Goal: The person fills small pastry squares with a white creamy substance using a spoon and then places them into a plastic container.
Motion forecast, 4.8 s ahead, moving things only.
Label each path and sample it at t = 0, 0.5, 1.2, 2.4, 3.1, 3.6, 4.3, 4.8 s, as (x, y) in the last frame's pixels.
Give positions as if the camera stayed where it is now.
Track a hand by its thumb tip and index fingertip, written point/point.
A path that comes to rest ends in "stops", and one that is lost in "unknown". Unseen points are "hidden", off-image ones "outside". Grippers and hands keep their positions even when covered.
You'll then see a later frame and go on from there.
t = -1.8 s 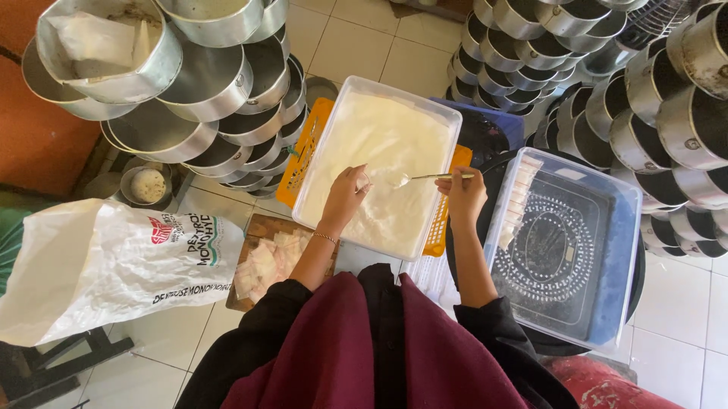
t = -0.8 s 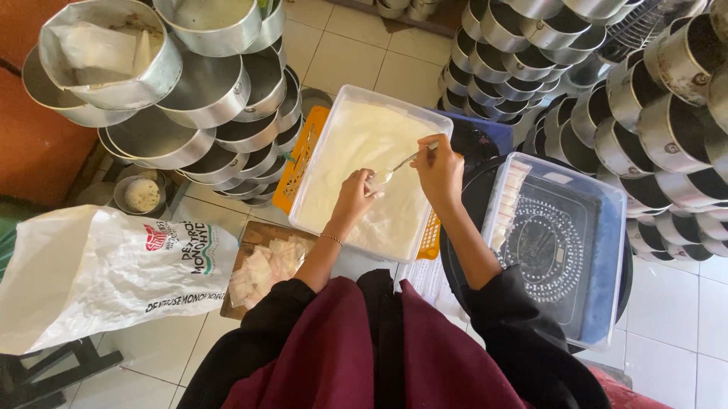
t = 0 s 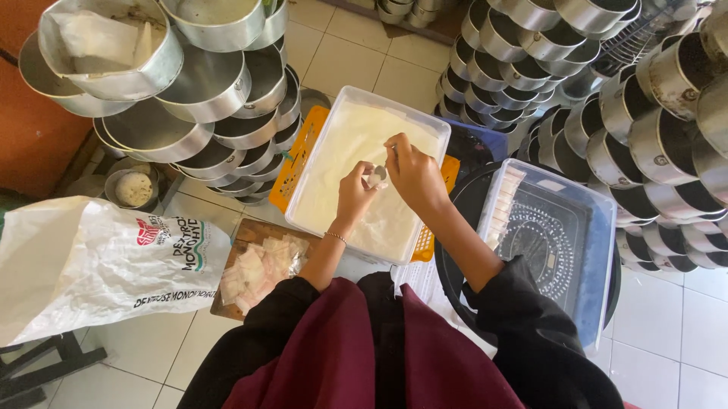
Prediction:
long metal spoon: (387, 161) (388, 163) (411, 195) (429, 169) (396, 157) (385, 158) (433, 195) (416, 230)
small clear plastic zip bag: (375, 181) (376, 183) (355, 175) (367, 182) (373, 181) (373, 178) (372, 177) (377, 180)
left hand: (385, 184)/(373, 168) (387, 188)/(374, 170) (370, 181)/(353, 162) (372, 191)/(363, 172) (379, 190)/(370, 171) (383, 186)/(372, 169) (377, 186)/(371, 167) (385, 187)/(376, 170)
right hand: (388, 151)/(393, 145) (391, 155)/(394, 149) (422, 184)/(423, 184) (453, 156)/(452, 157) (404, 140)/(406, 136) (386, 149)/(389, 141) (447, 182)/(451, 181) (436, 232)/(440, 230)

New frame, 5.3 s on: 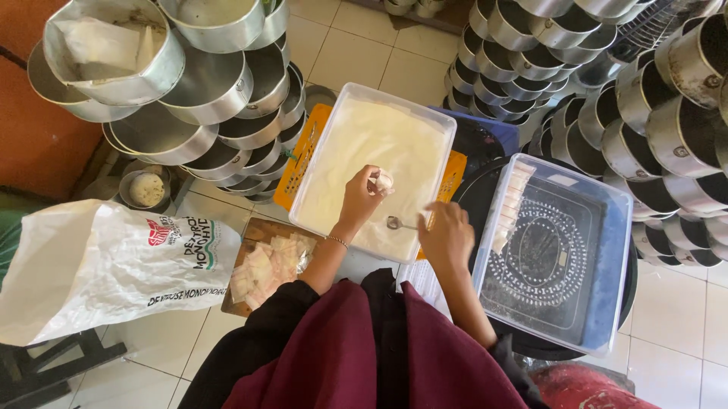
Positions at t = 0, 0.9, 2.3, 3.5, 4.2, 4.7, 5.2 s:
small clear plastic zip bag: (382, 182) (385, 183) (388, 185) (386, 186) (391, 187) (392, 187) (397, 190)
left hand: (390, 190)/(380, 172) (372, 181)/(370, 175) (382, 177)/(384, 175) (381, 178)/(380, 176) (388, 178)/(386, 178) (384, 175)/(386, 176) (396, 182)/(398, 182)
right hand: (423, 216)/(430, 210) (396, 180)/(400, 176) (396, 174)/(395, 175) (392, 179)/(393, 180) (398, 177)/(399, 178) (403, 175)/(402, 176) (406, 182)/(405, 182)

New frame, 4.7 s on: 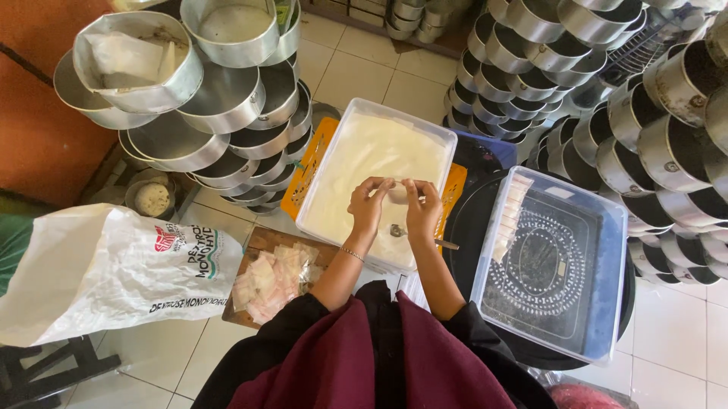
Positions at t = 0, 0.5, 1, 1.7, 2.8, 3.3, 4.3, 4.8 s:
small clear plastic zip bag: (397, 193) (402, 196) (406, 200) (413, 201) (513, 258) (496, 260) hidden hidden
left hand: (389, 181)/(391, 183) (400, 188)/(402, 189) (398, 186)/(410, 189) (408, 184)/(409, 185) (510, 248)/(508, 248) (498, 239)/(496, 240) (473, 199)/(475, 191) (222, 239)/(221, 235)
right hand: (408, 181)/(406, 183) (410, 188)/(409, 188) (420, 190)/(415, 192) (428, 189)/(425, 193) (526, 258)/(525, 254) (504, 252)/(506, 251) (488, 196)/(488, 194) (272, 257)/(272, 256)

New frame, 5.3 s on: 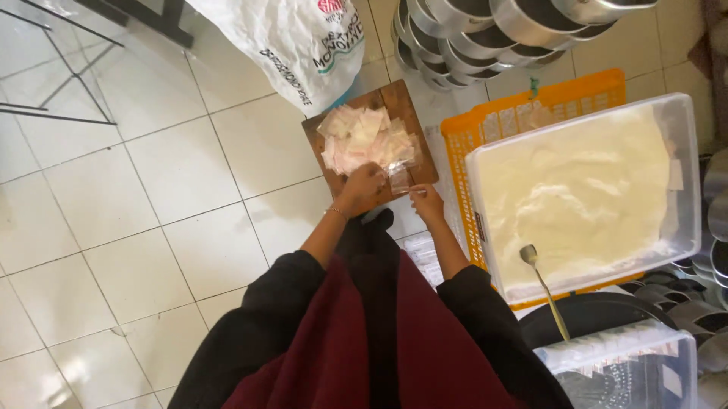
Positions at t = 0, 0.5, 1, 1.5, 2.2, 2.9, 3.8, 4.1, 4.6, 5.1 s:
small clear plastic zip bag: (399, 181) (387, 180) (377, 176) (384, 180) (486, 174) (616, 326) (583, 325) (586, 324) (600, 338) (598, 347)
left hand: (382, 176)/(382, 175) (375, 191)/(377, 186) (374, 182)/(372, 177) (377, 179)/(372, 179) (469, 198)/(475, 185) (629, 341)/(638, 334) (587, 328)/(584, 322) (586, 317)/(580, 312) (591, 323)/(585, 321) (602, 327)/(609, 306)
right hand: (409, 194)/(411, 191) (392, 186)/(402, 181) (383, 174)/(392, 168) (391, 185)/(392, 184) (472, 192)/(471, 189) (608, 320)/(606, 316) (583, 326)/(578, 320) (580, 329)/(587, 329) (604, 353)/(610, 357) (603, 349)/(607, 359)

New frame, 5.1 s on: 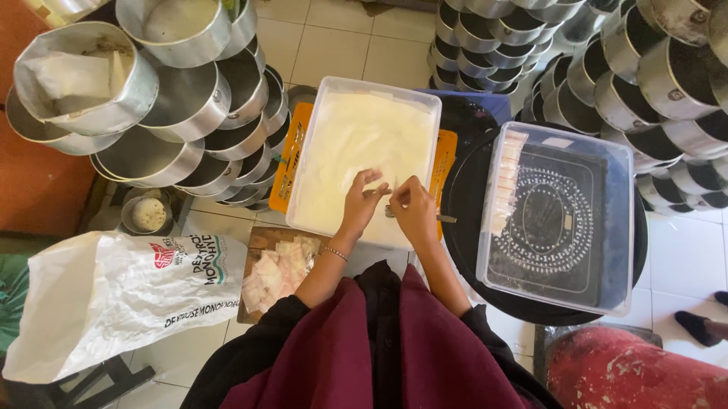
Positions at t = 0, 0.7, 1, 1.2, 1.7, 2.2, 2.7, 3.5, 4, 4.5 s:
left hand: (383, 184)/(377, 172) (393, 186)/(387, 184) (388, 185)/(387, 183) (389, 186)/(390, 184) (388, 187)/(383, 187) (390, 194)/(388, 181) (399, 202)/(394, 177) (396, 203)/(392, 176) (391, 203)/(391, 179) (391, 205)/(391, 186)
right hand: (393, 193)/(401, 193) (394, 190)/(409, 188) (398, 189)/(413, 187) (398, 187)/(416, 185) (397, 189)/(414, 185) (399, 188)/(405, 187) (402, 186)/(408, 188) (398, 194)/(394, 185) (394, 197)/(393, 186) (395, 201)/(393, 194)

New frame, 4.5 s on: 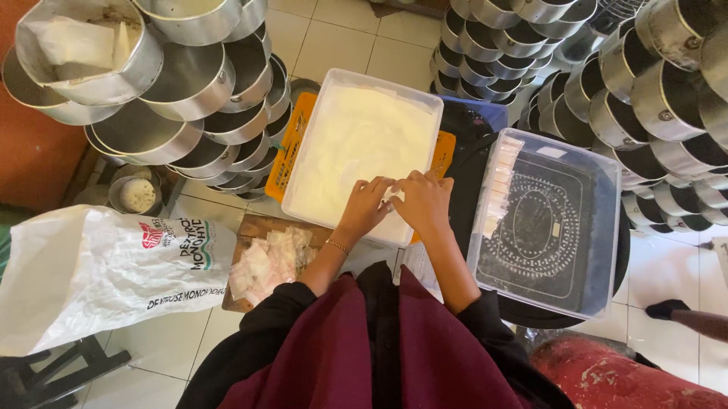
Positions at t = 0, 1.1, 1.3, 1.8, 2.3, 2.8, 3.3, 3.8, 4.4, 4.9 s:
long metal spoon: hidden (413, 206) (419, 194) (407, 180) (390, 183) (407, 177) (412, 165) (378, 157) (362, 148) (387, 186)
small clear plastic zip bag: (392, 191) (347, 173) (345, 171) (330, 170) (327, 174) (335, 179) (348, 182) (351, 180) (350, 174) (333, 171)
left hand: (392, 204)/(393, 185) (357, 180)/(350, 163) (354, 178)/(348, 162) (341, 175)/(332, 160) (340, 179)/(330, 163) (347, 184)/(338, 169) (359, 189)/(353, 174) (361, 187)/(355, 171) (359, 178)/(351, 162) (343, 175)/(334, 161)
right hand: (396, 199)/(395, 192) (427, 211)/(437, 200) (432, 192)/(430, 189) (422, 176)/(418, 177) (410, 176)/(397, 181) (434, 166)/(420, 174) (443, 154)/(428, 162) (396, 133)/(391, 146) (372, 135)/(374, 137) (409, 177)/(398, 183)

